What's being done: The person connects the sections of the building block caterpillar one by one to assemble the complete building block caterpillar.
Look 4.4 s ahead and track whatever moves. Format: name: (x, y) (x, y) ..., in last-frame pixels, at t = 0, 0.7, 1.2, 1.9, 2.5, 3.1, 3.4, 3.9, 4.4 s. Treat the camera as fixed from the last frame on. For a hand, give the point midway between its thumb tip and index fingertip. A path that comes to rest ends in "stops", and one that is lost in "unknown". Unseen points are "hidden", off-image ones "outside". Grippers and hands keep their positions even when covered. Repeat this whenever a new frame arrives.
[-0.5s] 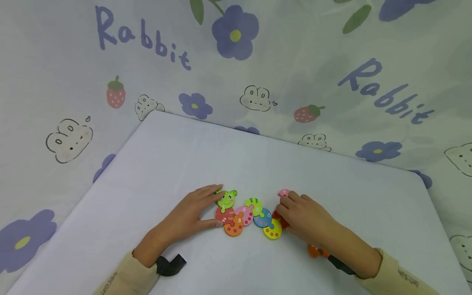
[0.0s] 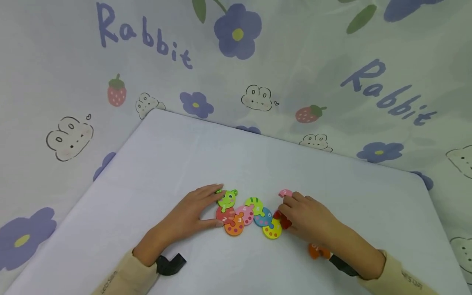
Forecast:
pink caterpillar block segment with dark dots: (285, 193) (285, 193) (285, 193) (289, 192) (301, 198) (290, 202) stops
right hand: (283, 225) (278, 224) (278, 221) (287, 199) (295, 203) (284, 208) (284, 210) (288, 209) (304, 249)

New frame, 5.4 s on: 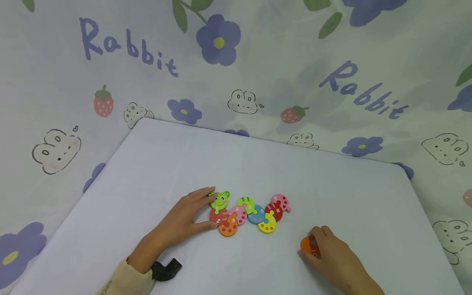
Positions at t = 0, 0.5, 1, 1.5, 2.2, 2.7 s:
orange caterpillar tail block: (310, 245) (305, 241) (307, 237) (305, 223) (291, 211) (293, 212)
right hand: (300, 253) (298, 249) (299, 243) (297, 228) (284, 217) (286, 218)

